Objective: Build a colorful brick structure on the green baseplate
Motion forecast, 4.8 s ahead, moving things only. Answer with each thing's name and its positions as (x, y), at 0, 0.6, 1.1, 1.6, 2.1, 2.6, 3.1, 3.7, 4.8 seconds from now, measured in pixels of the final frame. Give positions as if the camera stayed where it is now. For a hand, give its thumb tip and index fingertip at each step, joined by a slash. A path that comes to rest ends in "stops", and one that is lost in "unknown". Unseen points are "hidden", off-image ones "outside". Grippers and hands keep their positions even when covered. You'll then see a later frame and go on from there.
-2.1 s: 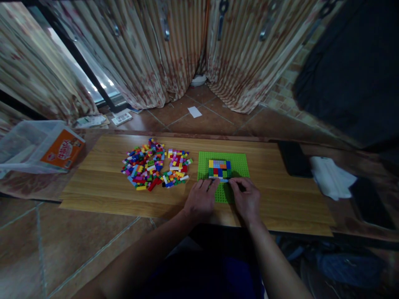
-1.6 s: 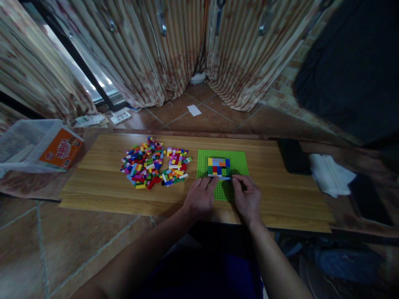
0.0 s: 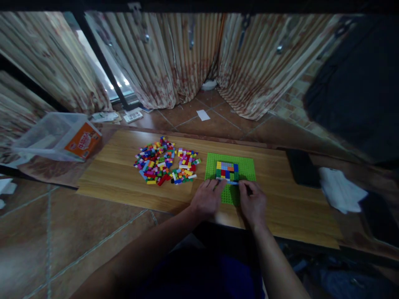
white long brick: (193, 177) (193, 177) (192, 178) (225, 183) (236, 181) (233, 181) (234, 182) (235, 182) hidden
left hand: (221, 195)/(226, 182) (190, 199)/(195, 194) (179, 187)/(183, 186) stops
right hand: (242, 183)/(239, 184) (231, 187)/(229, 184) (195, 178)/(191, 178) (229, 185)/(225, 183) (239, 182)/(237, 181) (237, 181)/(235, 182) (236, 181)/(237, 180) (238, 180)/(239, 177) (232, 179)/(240, 171)

